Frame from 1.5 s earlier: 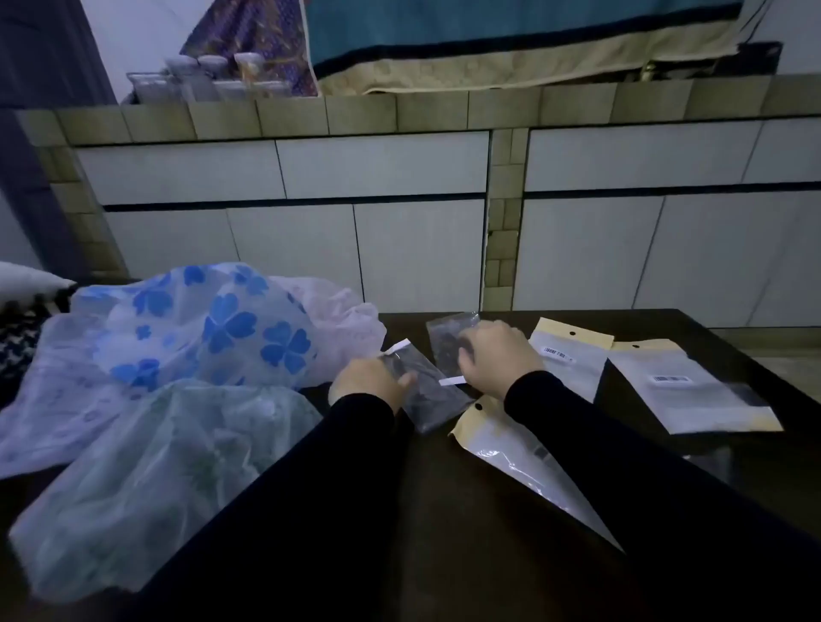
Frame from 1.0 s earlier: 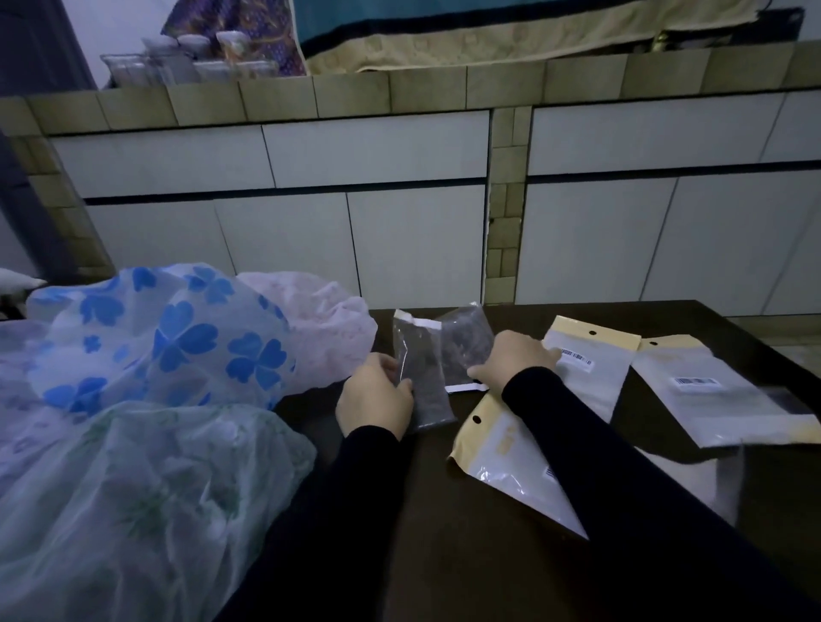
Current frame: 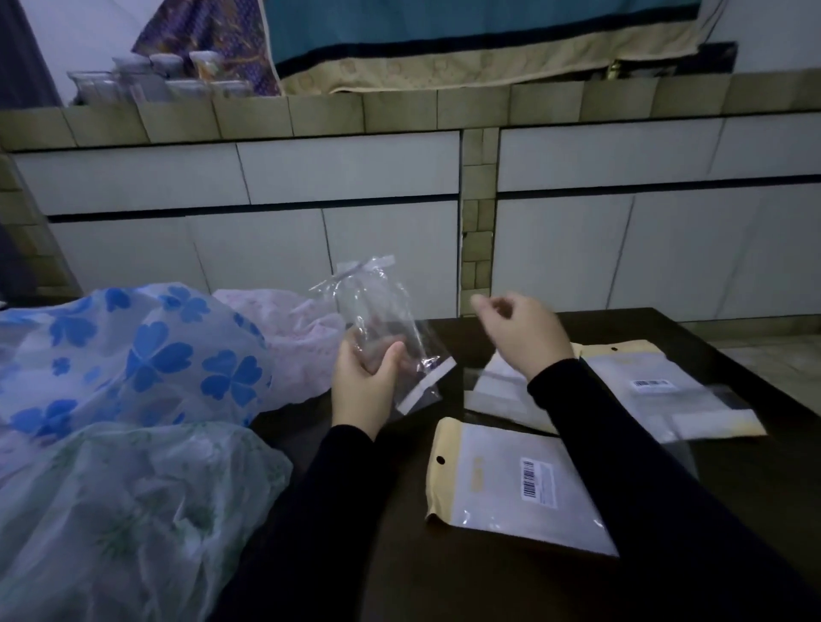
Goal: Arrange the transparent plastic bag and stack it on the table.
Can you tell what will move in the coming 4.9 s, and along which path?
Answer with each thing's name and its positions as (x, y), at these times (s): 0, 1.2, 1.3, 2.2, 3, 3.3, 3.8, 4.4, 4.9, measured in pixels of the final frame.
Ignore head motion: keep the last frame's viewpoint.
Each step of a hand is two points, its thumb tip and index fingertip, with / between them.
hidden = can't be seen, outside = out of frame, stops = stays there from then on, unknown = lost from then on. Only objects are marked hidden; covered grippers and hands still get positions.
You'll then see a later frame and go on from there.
white packaging bag with yellow header: (507, 389) (432, 335) (429, 337) (383, 346) (430, 320) (469, 318) hidden hidden hidden
white packaging bag with yellow header: (520, 486) (520, 486) (520, 486) (517, 337) (499, 357) (545, 355) (498, 347) (474, 258) hidden
white packaging bag with yellow header: (661, 390) (661, 390) (661, 390) (661, 390) (661, 390) (643, 386) (581, 357) (493, 353) (548, 377)
left hand: (401, 348)/(383, 328) (391, 335)/(392, 325) (423, 362)/(399, 332) (381, 371)/(358, 335) (478, 369)/(452, 334) (516, 364)/(489, 330) (475, 362)/(451, 329) (478, 334)/(468, 326) (518, 378)/(470, 329)
right hand: (472, 298)/(479, 309) (456, 335)/(468, 313) (454, 337)/(464, 319) (521, 301)/(523, 279) (529, 332)/(533, 336) (639, 385)/(658, 367) (578, 347)/(607, 305) (476, 343)/(519, 301) (553, 359)/(577, 332)

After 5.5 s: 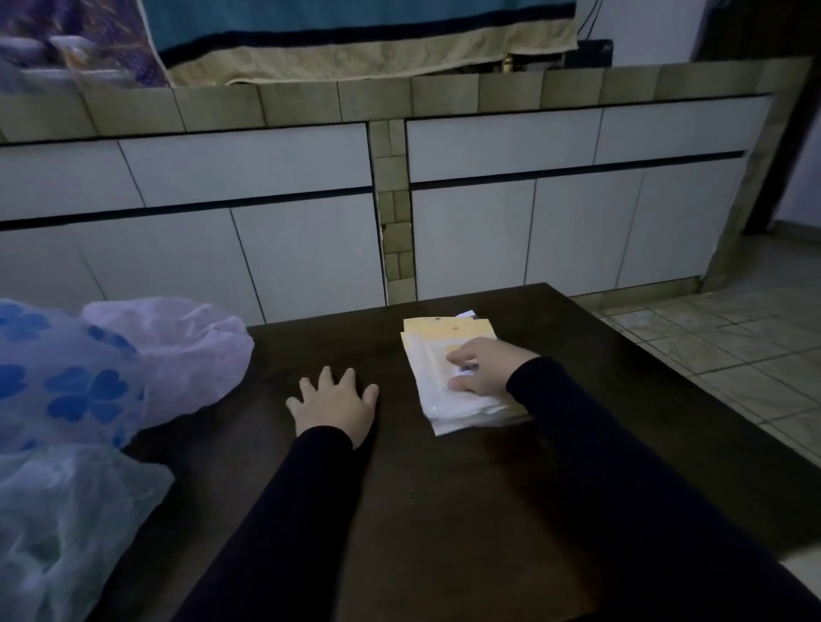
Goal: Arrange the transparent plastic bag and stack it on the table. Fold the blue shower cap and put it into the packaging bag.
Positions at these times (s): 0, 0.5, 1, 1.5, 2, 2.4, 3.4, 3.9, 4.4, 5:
white packaging bag with yellow header: (455, 369) (502, 351) (543, 339) (527, 344) stops
blue clover-print shower cap: (64, 378) (64, 378) (64, 378) (64, 378) (64, 378) (51, 364) (182, 256) (359, 338) (342, 396) (326, 382)
left hand: (373, 382)/(349, 365) (391, 383)/(358, 369) (389, 383)/(358, 370) (255, 354)/(257, 357) outside outside outside/(5, 257) (259, 344)/(253, 345) (238, 316)/(235, 329) (210, 316)/(219, 338)
right hand: (447, 380)/(445, 355) (421, 379)/(435, 351) (481, 365)/(474, 338) (259, 336)/(264, 314) outside/(7, 395) (64, 386)/(73, 364) (151, 294)/(174, 231) (403, 255)/(394, 262) (319, 313)/(313, 309) (341, 303)/(335, 312)

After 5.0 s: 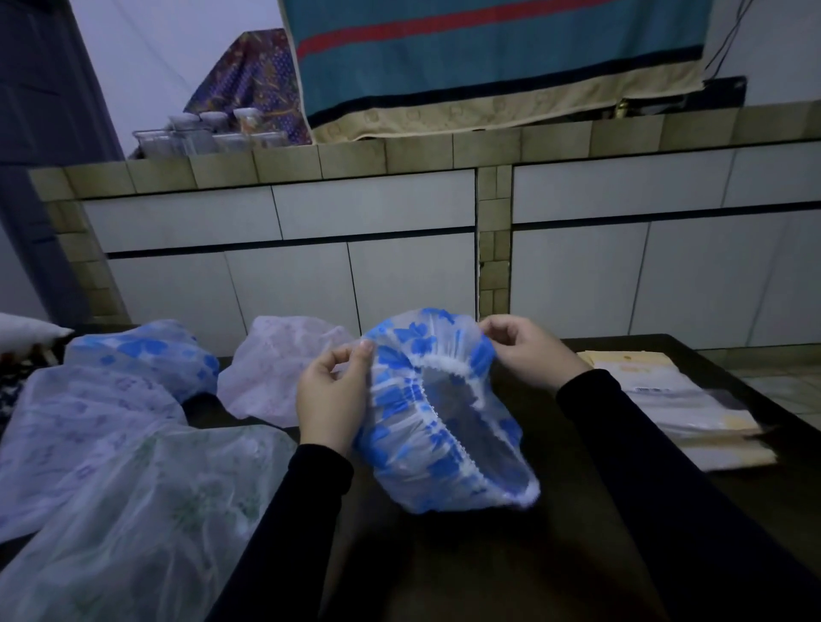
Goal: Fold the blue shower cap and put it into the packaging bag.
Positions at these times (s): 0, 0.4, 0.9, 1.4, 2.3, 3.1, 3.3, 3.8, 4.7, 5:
blue clover-print shower cap: (439, 410) (465, 400) (475, 398) (467, 419) (481, 424) (476, 445) (474, 445) (477, 463) (460, 458) (466, 442)
left hand: (367, 340)/(369, 359) (376, 350)/(381, 380) (410, 383)/(424, 390) (401, 382)/(374, 367) (459, 436)/(440, 446) (412, 413)/(398, 388) (475, 447)/(423, 408) (447, 382)/(442, 366) (451, 415)/(415, 397) (460, 405)/(424, 377)
right hand: (470, 338)/(465, 347) (553, 321)/(538, 342) (521, 358)/(517, 364) (523, 342)/(537, 326) (488, 428)/(505, 424) (502, 397)/(520, 388) (470, 416)/(459, 397) (473, 396)/(469, 370) (464, 429)/(472, 396) (481, 402)/(477, 376)

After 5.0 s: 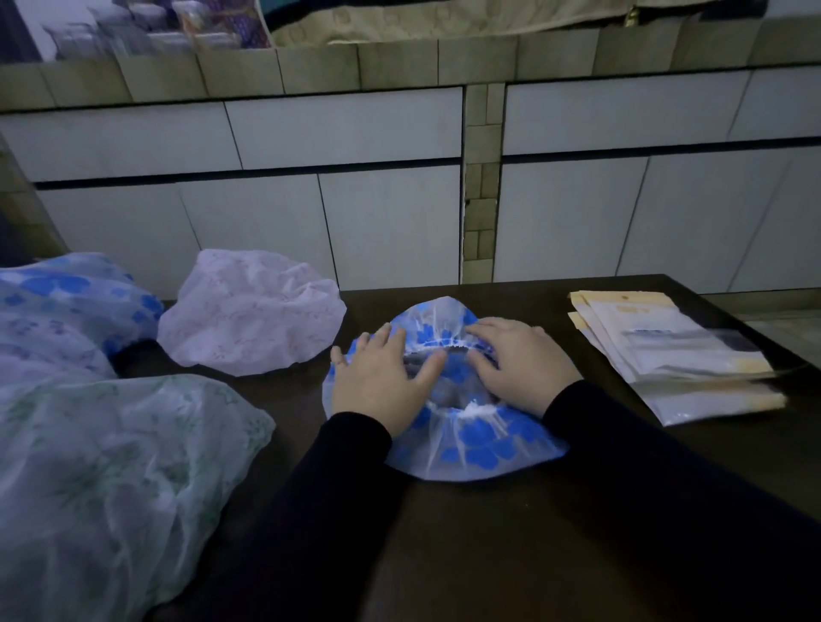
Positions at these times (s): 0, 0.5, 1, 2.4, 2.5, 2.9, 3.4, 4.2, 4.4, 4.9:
blue clover-print shower cap: (446, 389) (455, 387) (460, 390) (449, 388) (448, 388) (447, 392) (447, 401) (454, 368) (451, 359) (443, 382)
left hand: (440, 349)/(401, 318) (454, 423)/(385, 333) (452, 399)/(398, 344) (440, 384)/(402, 343) (436, 367)/(400, 329) (467, 426)/(419, 358) (422, 472)/(427, 437) (383, 389)/(377, 404) (361, 367)/(369, 389) (348, 361)/(343, 393)
right hand: (464, 345)/(460, 317) (452, 387)/(485, 369) (441, 355)/(443, 329) (443, 363)/(455, 332) (446, 353)/(458, 323) (471, 403)/(464, 358) (526, 432)/(523, 426) (522, 354)/(519, 367) (521, 331)/(515, 350) (508, 352)/(502, 363)

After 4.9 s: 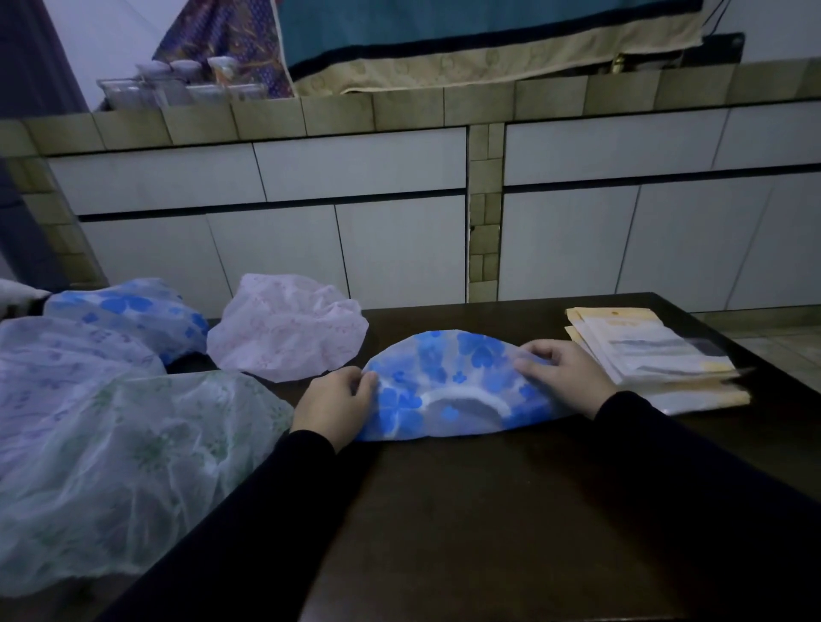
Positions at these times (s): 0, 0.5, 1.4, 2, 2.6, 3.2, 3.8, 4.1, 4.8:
blue clover-print shower cap: (455, 385) (446, 394) (442, 389) (436, 399) (439, 415) (426, 395) (425, 398) (425, 396) (418, 381)
left hand: (375, 367)/(370, 394) (373, 372)/(365, 385) (433, 413)/(427, 370) (424, 408)/(403, 398) (438, 427)/(430, 389) (425, 431)/(413, 387) (417, 468)/(422, 437) (425, 465)/(422, 441) (428, 435)/(418, 439)
right hand: (511, 359)/(506, 368) (505, 362)/(519, 356) (436, 401)/(432, 367) (465, 390)/(453, 357) (461, 395)/(456, 356) (457, 421)/(442, 405) (470, 477)/(457, 468) (468, 484)/(462, 469) (464, 415)/(469, 426)

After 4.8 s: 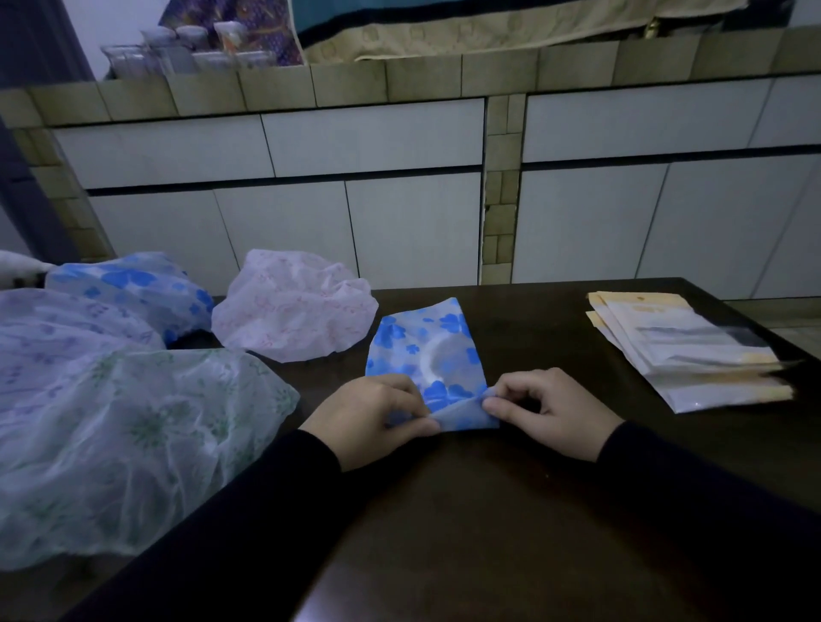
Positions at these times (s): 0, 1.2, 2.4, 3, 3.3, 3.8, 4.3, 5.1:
blue clover-print shower cap: (430, 365) (425, 365) (438, 358) (448, 358) (452, 362) (452, 360) (452, 359) (461, 362)
left hand: (439, 423)/(429, 426) (444, 431)/(445, 410) (417, 409)/(428, 386) (426, 377)/(423, 383) (432, 377)/(425, 379) (434, 405)/(435, 382) (434, 389)/(433, 383) (424, 379)/(446, 368)
right hand: (479, 403)/(484, 415) (466, 419)/(464, 409) (456, 409)/(466, 397) (477, 373)/(480, 384) (478, 372)/(487, 385) (464, 405)/(462, 384) (475, 397)/(473, 393) (482, 368)/(469, 362)

